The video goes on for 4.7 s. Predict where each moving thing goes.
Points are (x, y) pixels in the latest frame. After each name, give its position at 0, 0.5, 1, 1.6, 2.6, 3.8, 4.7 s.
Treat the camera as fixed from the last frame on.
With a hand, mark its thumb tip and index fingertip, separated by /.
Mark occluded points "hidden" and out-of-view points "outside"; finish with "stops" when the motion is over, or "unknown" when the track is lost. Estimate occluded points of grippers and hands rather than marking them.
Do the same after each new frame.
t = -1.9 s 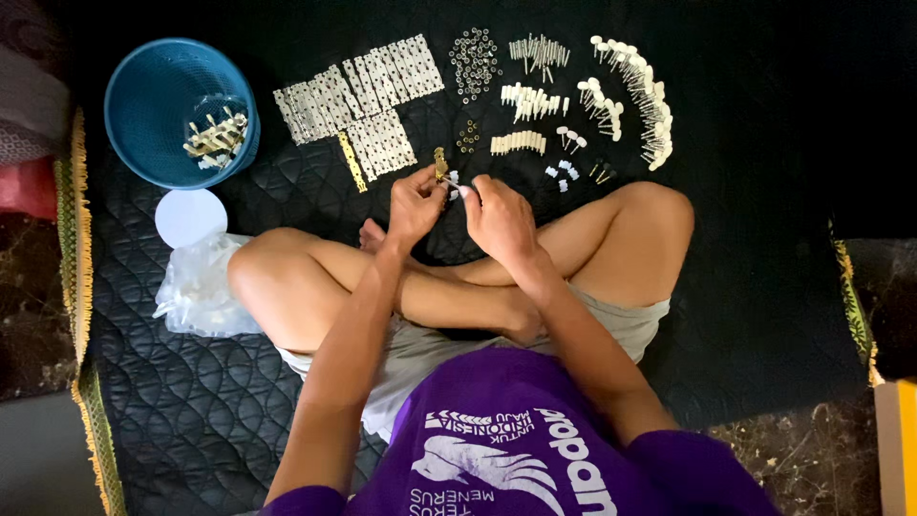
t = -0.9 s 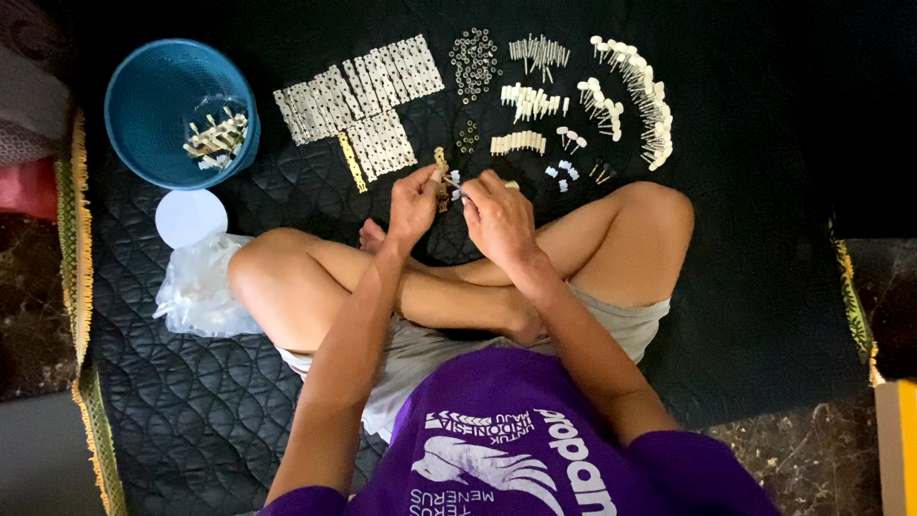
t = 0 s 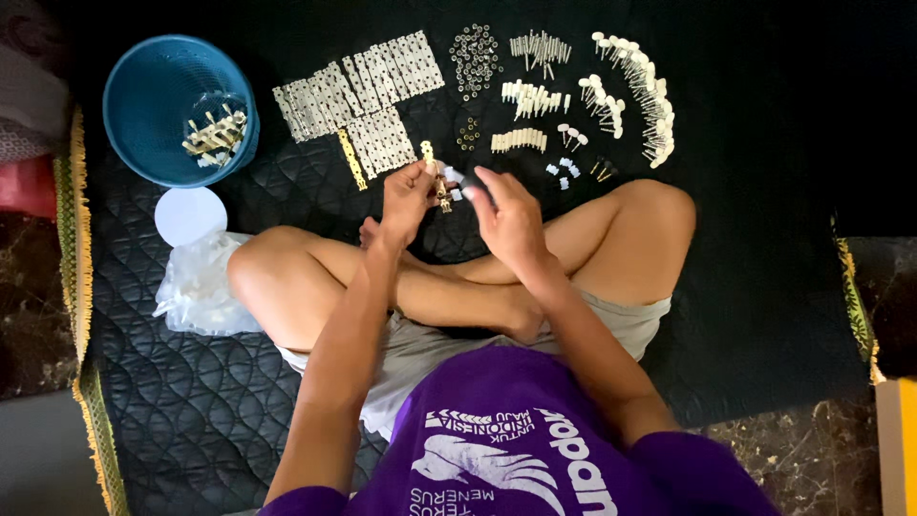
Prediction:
black-handled screwdriver: (471, 185) (489, 158) (498, 173) (530, 154) (547, 69) (451, 178) (451, 146)
gold guitar tuner plate: (434, 176) (441, 185) (438, 188) (445, 185) (446, 180) (444, 194) (434, 188)
right hand: (470, 190)/(473, 170) (479, 184)/(481, 181) (460, 188)/(459, 181) (494, 166)/(493, 165) (544, 86)/(548, 92) (446, 188)/(450, 181) (458, 148)/(458, 147)

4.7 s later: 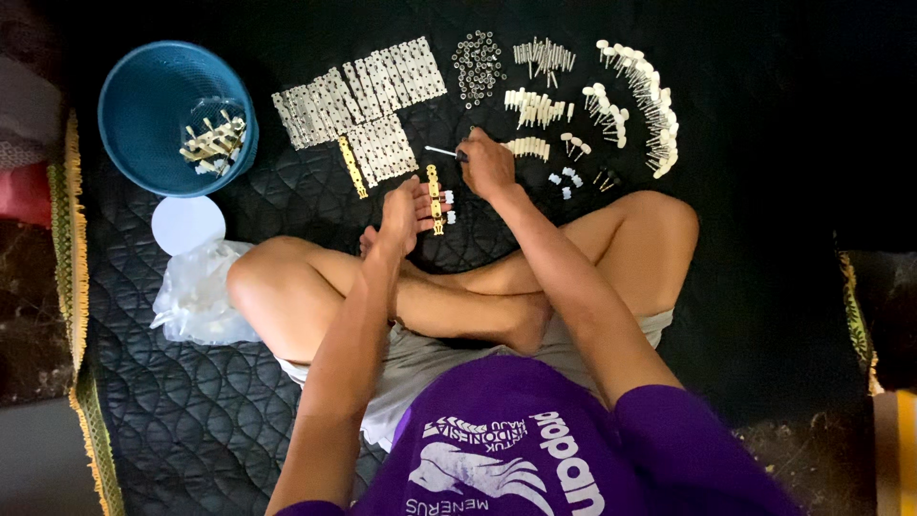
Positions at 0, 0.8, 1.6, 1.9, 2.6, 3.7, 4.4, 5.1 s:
black-handled screwdriver: (453, 153) (465, 180) (574, 151) (567, 162) (560, 151) (457, 202) (456, 220) (449, 213)
gold guitar tuner plate: (436, 199) (445, 194) (437, 183) (431, 179) (418, 165) (423, 161) (435, 173) (442, 177)
left hand: (421, 172)/(435, 188) (453, 202)/(451, 180) (444, 194)/(444, 188) (436, 186)/(439, 184) (438, 193)/(425, 162) (436, 191)/(427, 158) (435, 193)/(435, 166) (437, 202)/(439, 174)
right hand: (460, 156)/(459, 155) (459, 188)/(456, 183) (568, 169)/(571, 167) (565, 174)/(567, 170) (557, 165)/(568, 173) (462, 214)/(463, 203) (458, 215)/(445, 223) (454, 232)/(449, 209)

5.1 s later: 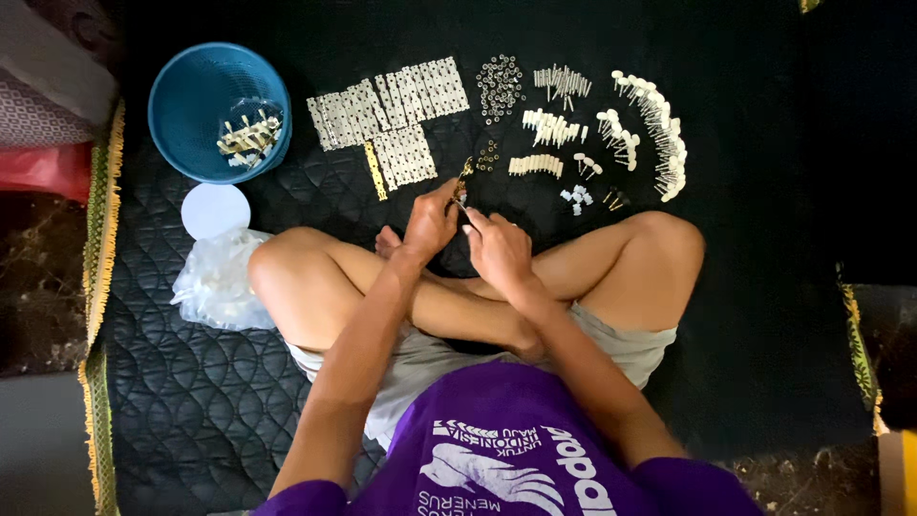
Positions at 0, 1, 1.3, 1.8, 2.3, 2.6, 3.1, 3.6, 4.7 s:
black-handled screwdriver: (467, 214) (476, 202) (476, 204) (475, 206) (480, 205) (475, 207) (480, 204) (480, 209) (483, 200)
right hand: (470, 232)/(467, 211) (481, 204)/(490, 214) (474, 210)/(481, 198) (480, 208)/(486, 200) (485, 207)/(488, 207) (480, 209)/(484, 197) (484, 210)/(488, 206) (480, 216)/(477, 207) (485, 203)/(489, 200)

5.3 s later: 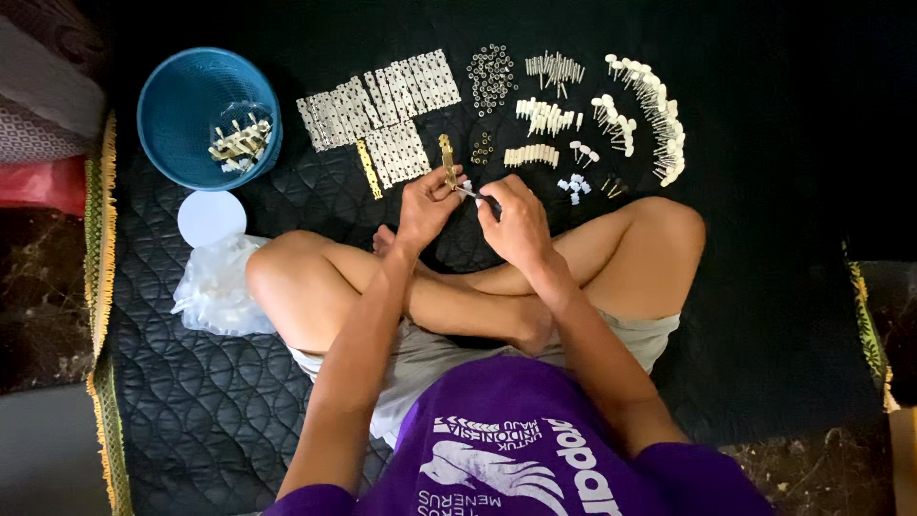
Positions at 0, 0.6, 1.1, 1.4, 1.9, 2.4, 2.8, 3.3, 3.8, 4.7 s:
black-handled screwdriver: (481, 198) (487, 200) (524, 176) (506, 192) (523, 193) (576, 147) (575, 95) (556, 87) (464, 194) (496, 153)
gold guitar tuner plate: (449, 166) (452, 172) (458, 178) (460, 184) (459, 182) (452, 172) (460, 173) (458, 173) (452, 180) (450, 186)
left hand: (466, 196)/(456, 166) (458, 182)/(461, 171) (461, 192)/(469, 177) (464, 196)/(472, 185) (463, 192)/(471, 182) (457, 182)/(462, 171) (464, 183)/(467, 173) (465, 183)/(466, 173) (454, 193)/(456, 182) (449, 192)/(454, 188)
right hand: (483, 203)/(483, 195) (485, 204)/(485, 198) (498, 206)/(503, 196) (475, 204)/(477, 206) (482, 202)/(479, 197) (545, 154)/(538, 155) (568, 113)/(571, 123) (546, 104)/(556, 108) (466, 200)/(462, 189) (489, 166)/(487, 165)

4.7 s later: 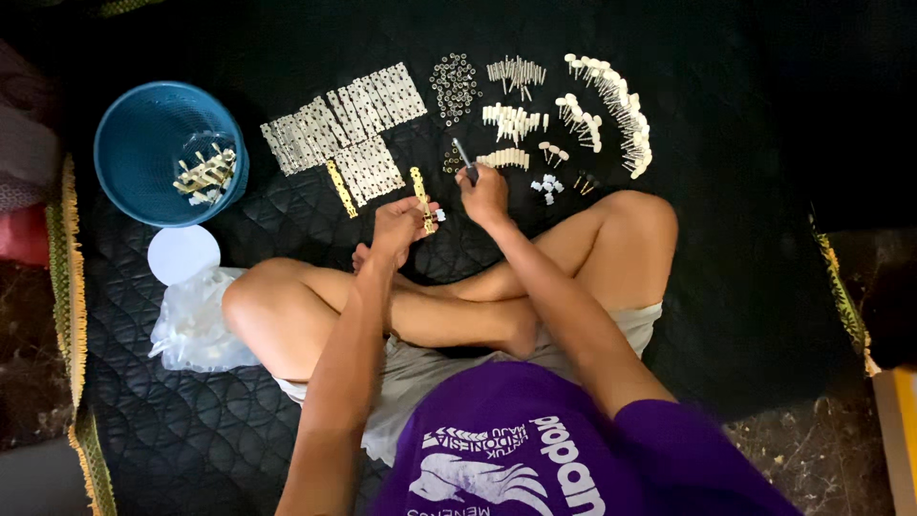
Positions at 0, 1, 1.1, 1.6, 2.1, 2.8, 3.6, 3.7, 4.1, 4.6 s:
black-handled screwdriver: (466, 162) (451, 189) (450, 186) (456, 197) (557, 158) (547, 165) (528, 180) (527, 178) stops
gold guitar tuner plate: (423, 199) (416, 196) (415, 198) (426, 202) (422, 200) (410, 199) (326, 200) (327, 195) stops
left hand: (422, 205)/(427, 201) (417, 202)/(418, 196) (415, 204)/(416, 197) (423, 207)/(428, 202) (426, 205)/(429, 199) (413, 205)/(414, 198) (321, 211)/(329, 209) (326, 207)/(324, 208) (322, 192)/(311, 197) (336, 198)/(309, 200)
right hand: (460, 175)/(459, 175) (439, 209)/(438, 213) (435, 209)/(433, 211) (438, 205)/(435, 198) (555, 176)/(557, 179) (548, 186)/(554, 183) (529, 190)/(539, 191) stops

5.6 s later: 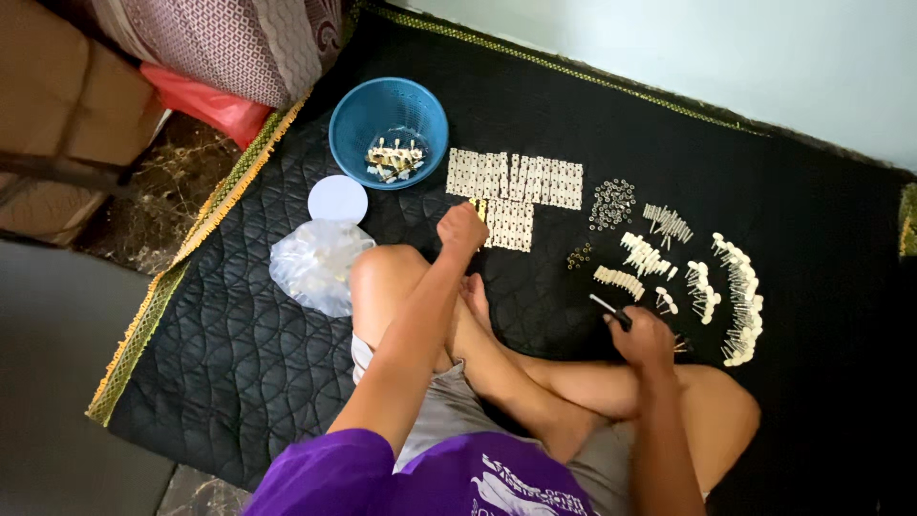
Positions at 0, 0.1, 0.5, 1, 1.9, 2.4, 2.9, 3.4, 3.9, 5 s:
black-handled screwdriver: (613, 311) (604, 313) (557, 309) stops
gold guitar tuner assembly with white knobs: (396, 159) (396, 159) (396, 159) (396, 159) (389, 162) (388, 152) (437, 146) (564, 329) (564, 328) (569, 296)
left hand: (475, 219)/(466, 217) (480, 218)/(476, 218) (497, 221)/(496, 220) (500, 213)/(501, 215) (449, 207)/(444, 208) (493, 178)/(485, 179) (497, 196)/(485, 194) (508, 208)/(501, 215) (566, 315)/(562, 311) (566, 302)/(570, 291)
right hand: (608, 322)/(621, 325) (597, 319)/(614, 322) (553, 317)/(562, 308) (523, 215)/(525, 214) (396, 174)/(386, 148) (387, 149)/(387, 151) (430, 144)/(426, 147) (567, 313)/(561, 318) (573, 318)/(570, 313) (596, 314)/(595, 304)

